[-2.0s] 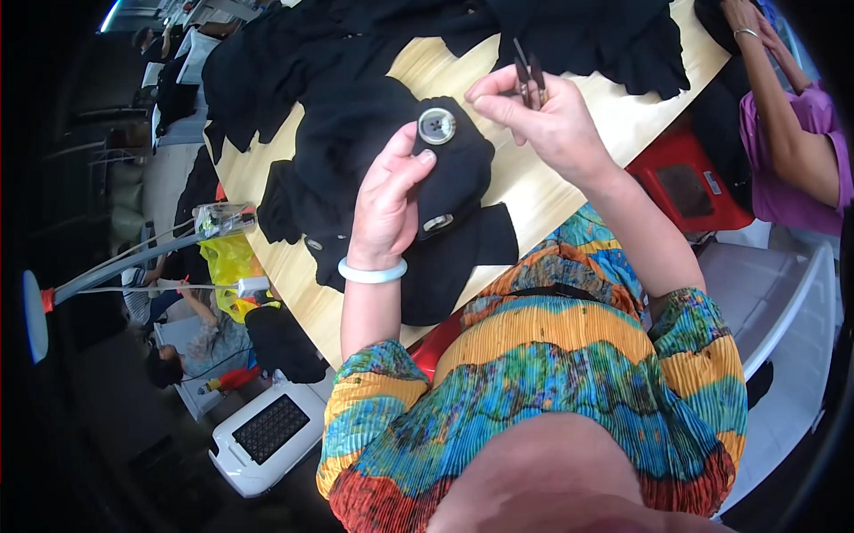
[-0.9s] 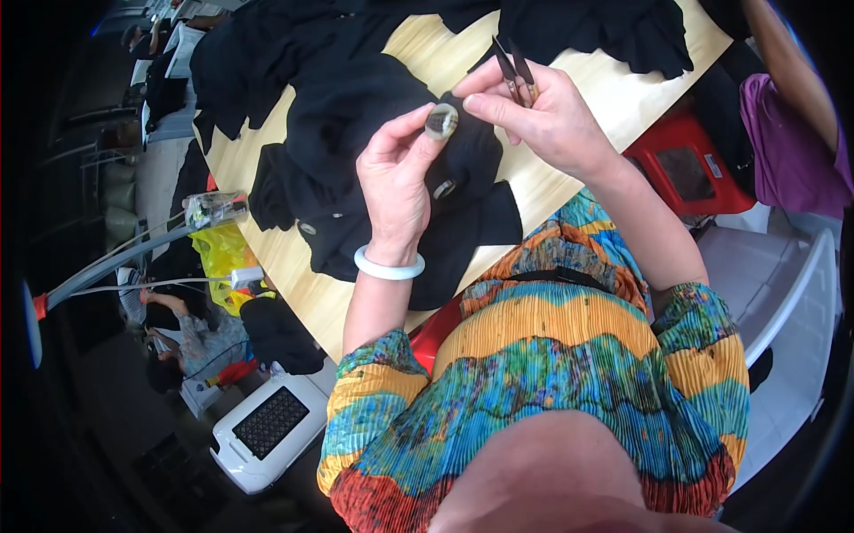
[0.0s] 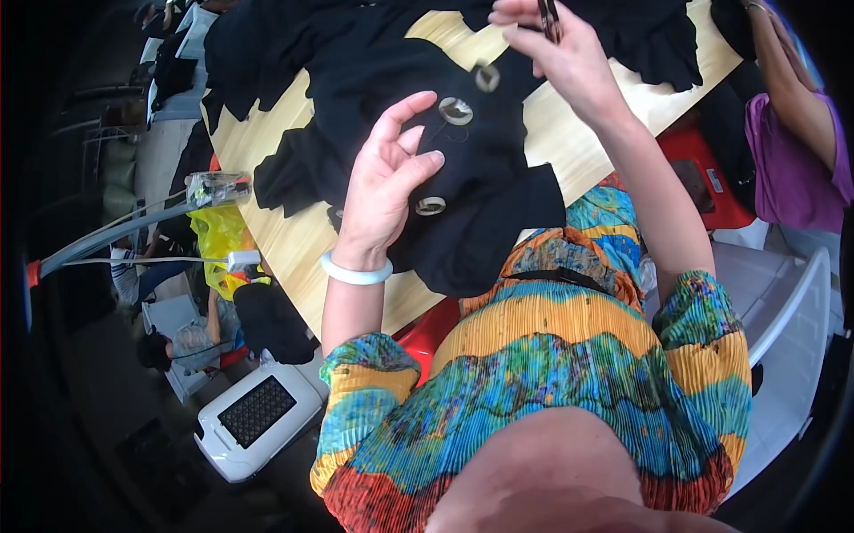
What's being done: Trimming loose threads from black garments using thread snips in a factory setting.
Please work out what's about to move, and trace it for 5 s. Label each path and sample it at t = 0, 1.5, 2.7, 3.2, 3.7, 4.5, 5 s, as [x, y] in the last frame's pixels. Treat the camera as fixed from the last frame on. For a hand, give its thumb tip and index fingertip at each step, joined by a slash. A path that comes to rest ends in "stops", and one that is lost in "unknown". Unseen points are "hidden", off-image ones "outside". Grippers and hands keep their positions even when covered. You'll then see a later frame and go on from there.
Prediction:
thread snips: [548, 19] [498, 100] [519, 154] [531, 124] [530, 99] [506, 102] [505, 111]
black buttoned cardigan: [424, 160] [425, 154] [422, 145] [444, 144] [448, 144] [442, 148] [440, 151]
left hand: [442, 162]/[432, 100] [443, 121]/[447, 127] [466, 115]/[476, 117] [439, 105]/[450, 110] [402, 109]/[411, 107] [466, 139]/[461, 88] [459, 102]/[462, 102]
right hand: [502, 31]/[493, 14] [473, 123]/[464, 89] [503, 132]/[490, 147] [520, 138]/[525, 132] [505, 117]/[503, 76] [482, 124]/[474, 105] [486, 131]/[480, 111]

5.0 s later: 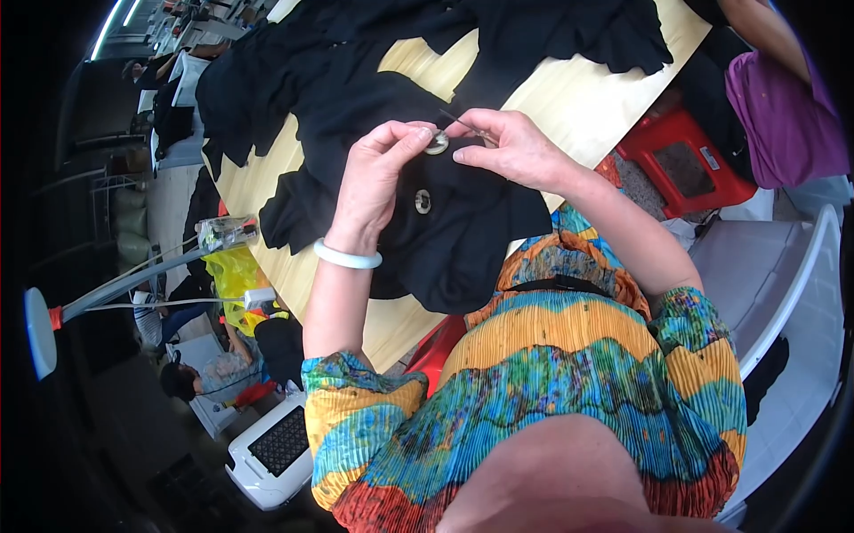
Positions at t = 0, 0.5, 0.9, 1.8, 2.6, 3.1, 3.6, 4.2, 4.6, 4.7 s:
thread snips: [474, 131] [476, 143] [481, 138] [495, 140] [480, 154] [508, 119] [457, 170] [496, 55] [474, 174] [464, 177]
black buttoned cardigan: [416, 180] [417, 179] [418, 181] [412, 189] [413, 186] [409, 190] [398, 187] [407, 189] stops
left hand: [425, 130]/[429, 129] [430, 117]/[438, 123] [439, 118]/[449, 125] [372, 164]/[372, 155] [374, 174]/[373, 167] [399, 220]/[405, 177] [407, 229]/[425, 179] [407, 205]/[414, 169] [417, 185]/[412, 149] [420, 185]/[412, 149]
right hand: [457, 153]/[451, 134] [475, 151]/[478, 134] [476, 148]/[480, 138] [480, 166]/[477, 121] [474, 167]/[465, 120] [487, 140]/[474, 111] [457, 188]/[407, 157] [464, 78]/[440, 39] [456, 198]/[448, 150] [454, 197]/[450, 153]

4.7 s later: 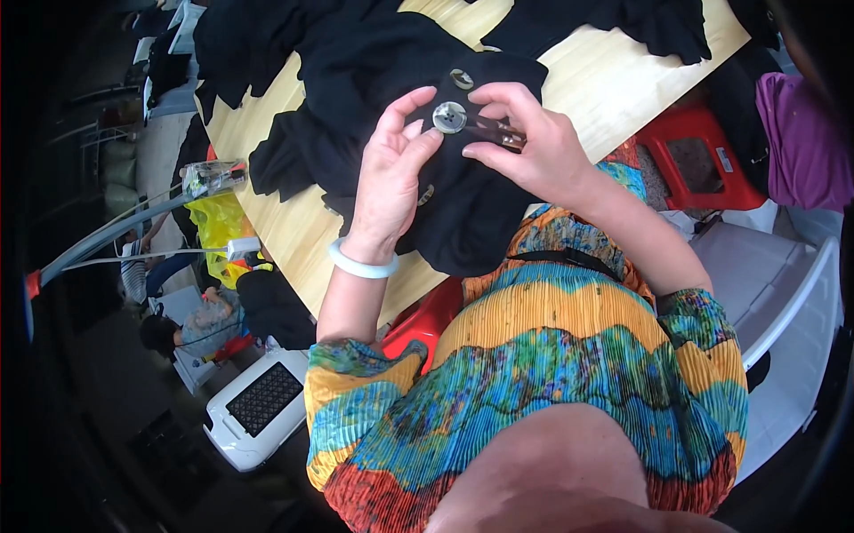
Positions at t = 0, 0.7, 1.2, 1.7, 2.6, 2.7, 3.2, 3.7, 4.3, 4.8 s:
thread snips: [491, 129] [487, 127] [494, 82] [509, 74] [507, 102] [502, 102] [535, 124] [481, 139] [490, 151] [482, 154]
black buttoned cardigan: [424, 140] [428, 143] [422, 142] [426, 143] [438, 140] [438, 144] [442, 142] [429, 131] [419, 129] [416, 130]
left hand: [440, 132]/[433, 92] [444, 137]/[448, 95] [461, 133]/[463, 109] [446, 97]/[451, 96] [445, 91]/[454, 109] [464, 103]/[452, 126] [428, 106]/[445, 104] [443, 139]/[441, 139] [415, 140]/[420, 109] [425, 149]/[427, 120]
right hand: [477, 149]/[480, 100] [468, 142]/[479, 89] [474, 115]/[474, 76] [491, 92]/[498, 73] [506, 112]/[502, 102] [505, 112]/[501, 102] [492, 141]/[503, 87] [478, 136]/[475, 116] [495, 164]/[495, 143] [484, 168]/[488, 152]

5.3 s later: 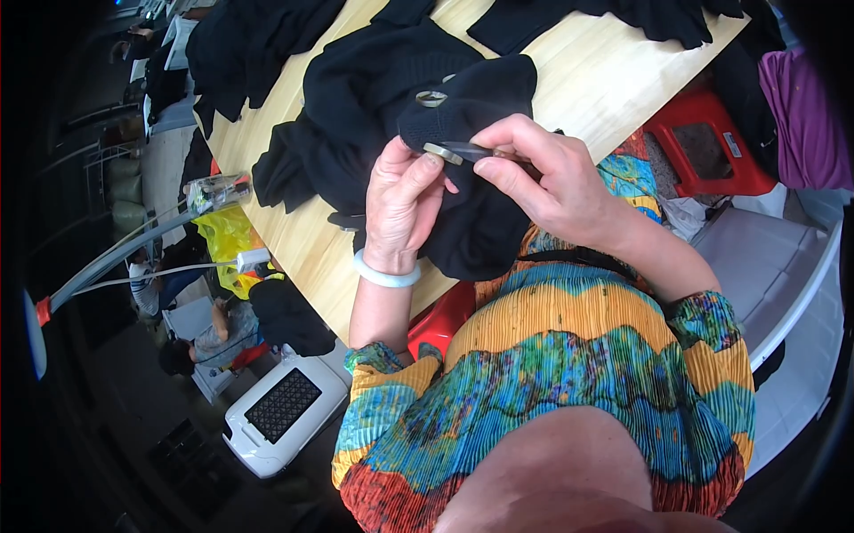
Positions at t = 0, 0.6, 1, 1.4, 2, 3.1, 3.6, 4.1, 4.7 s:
thread snips: [480, 153] [506, 125] [598, 31] [522, 113] [499, 62] [492, 136] [506, 119] [481, 138] [527, 104]
left hand: [433, 153]/[431, 125] [435, 151]/[444, 130] [427, 151]/[439, 134] [408, 126]/[432, 135] [437, 203]/[419, 168] [429, 140]/[437, 116] [433, 119]/[441, 121] [427, 133]/[441, 123] [425, 164]/[433, 117]
right hand: [483, 166]/[488, 151] [483, 149]/[475, 112] [552, 58]/[549, 34] [500, 138]/[485, 94] [482, 98]/[473, 67] [475, 158]/[489, 132] [492, 128]/[500, 116] [479, 149]/[482, 127] [508, 128]/[517, 87]

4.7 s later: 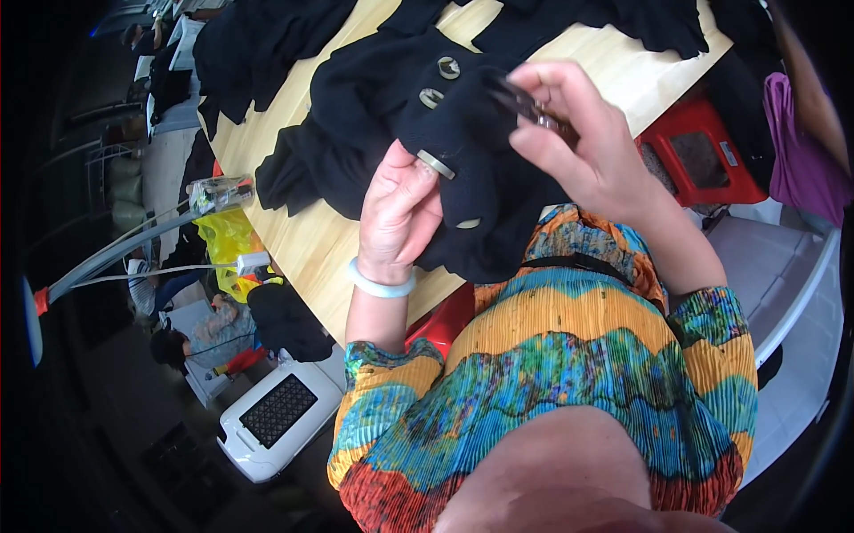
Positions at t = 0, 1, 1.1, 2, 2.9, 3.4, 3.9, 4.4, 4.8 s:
thread snips: [531, 109] [546, 68] [555, 55] [512, 6] [508, 126] [542, 119] [507, 138] [502, 143] [537, 132]
black buttoned cardigan: [420, 140] [420, 140] [418, 141] [428, 148] [422, 135] [436, 134] stops
left hand: [431, 167]/[440, 122] [428, 179]/[438, 122] [422, 176]/[434, 120] [393, 166]/[405, 132] [453, 147]/[462, 138] [435, 135]/[453, 127] [436, 136]/[457, 126] [446, 138]/[465, 131] [436, 130]/[453, 118]
right hand: [513, 132]/[522, 93] [524, 120]/[528, 102] [532, 104]/[536, 82] [461, 8]/[464, 12] [489, 140]/[496, 103] [521, 136]/[529, 93] [520, 153]/[523, 126] [508, 158]/[509, 132] [504, 158]/[515, 101]

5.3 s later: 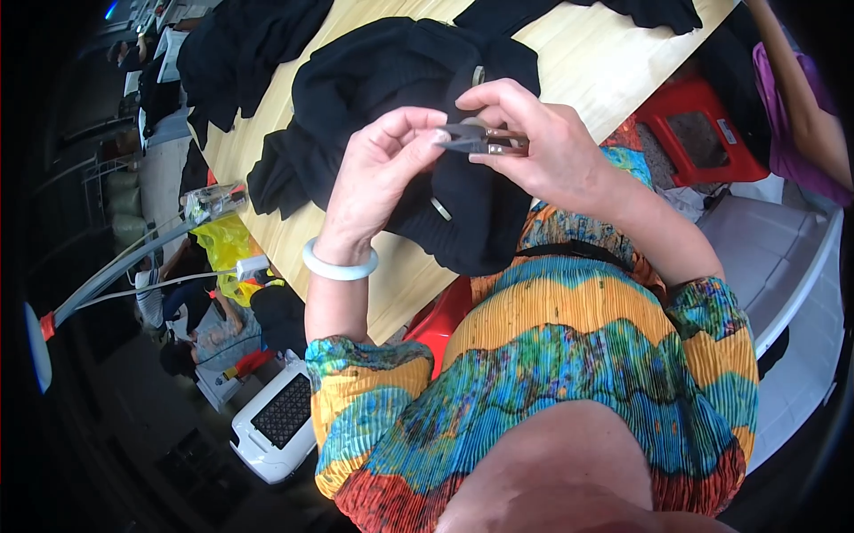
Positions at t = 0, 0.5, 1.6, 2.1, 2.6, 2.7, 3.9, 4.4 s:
thread snips: [486, 140] [493, 121] [487, 164] [492, 149] [495, 162] [491, 158] [510, 142] [531, 109]
left hand: [442, 135]/[446, 123] [439, 140]/[451, 129] [423, 163]/[422, 123] [434, 166]/[436, 125] [411, 141]/[413, 114] [413, 140]/[413, 116] [453, 145]/[461, 124] [446, 121]/[461, 110]
right hand: [481, 147]/[478, 110] [484, 130]/[474, 96] [499, 184]/[491, 167] [500, 166]/[492, 147] [498, 179]/[497, 160] [493, 177]/[492, 159] [493, 155]/[495, 119] [505, 113]/[508, 111]

